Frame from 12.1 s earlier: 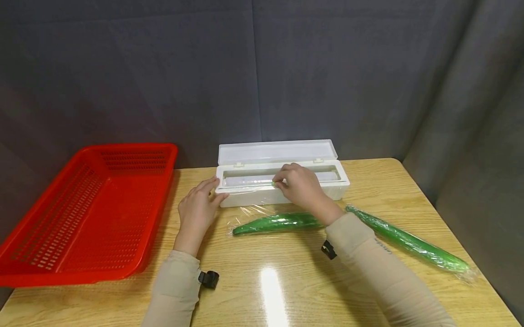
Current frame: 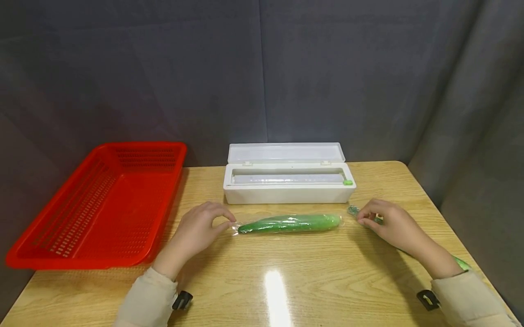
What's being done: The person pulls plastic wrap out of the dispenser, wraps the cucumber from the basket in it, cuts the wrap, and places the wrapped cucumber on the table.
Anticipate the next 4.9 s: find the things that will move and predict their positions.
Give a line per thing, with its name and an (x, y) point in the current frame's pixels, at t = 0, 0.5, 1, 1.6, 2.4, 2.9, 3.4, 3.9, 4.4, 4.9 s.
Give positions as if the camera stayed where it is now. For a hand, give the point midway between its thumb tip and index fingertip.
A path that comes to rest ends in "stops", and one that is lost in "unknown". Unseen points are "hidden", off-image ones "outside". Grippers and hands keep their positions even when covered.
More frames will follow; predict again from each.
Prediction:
green cucumber: (291, 223) (291, 223) (291, 226) (293, 233) (293, 233) (295, 235) (295, 239) (295, 243) stops
sheet of clear plastic wrap: (292, 220) (292, 227) (292, 232) (293, 234) (293, 233) (295, 235) (295, 239) (295, 243) stops
left hand: (236, 220) (237, 234) (239, 235) (238, 236) (250, 218) (258, 231) (257, 237) (258, 242) (259, 242) (261, 239)
right hand: (353, 218) (350, 229) (347, 233) (346, 235) (332, 220) (326, 223) (327, 229) (330, 237) stops

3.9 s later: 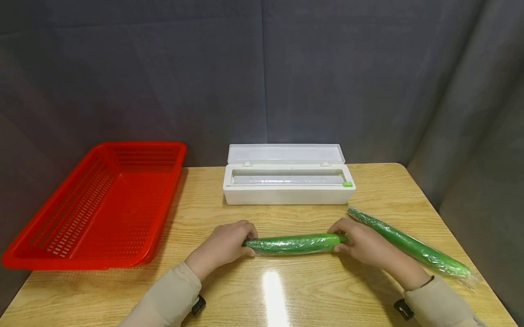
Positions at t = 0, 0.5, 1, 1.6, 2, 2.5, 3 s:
green cucumber: (295, 244) (297, 244) (298, 243) (327, 244) (354, 245) (387, 251) hidden
sheet of clear plastic wrap: (295, 244) (297, 244) (299, 243) (327, 244) (354, 245) (387, 251) hidden
left hand: (257, 243) (258, 242) (260, 240) (283, 230) (306, 222) (334, 222) unknown
right hand: (329, 238) (329, 239) (331, 238) (361, 243) (387, 254) (420, 266) unknown

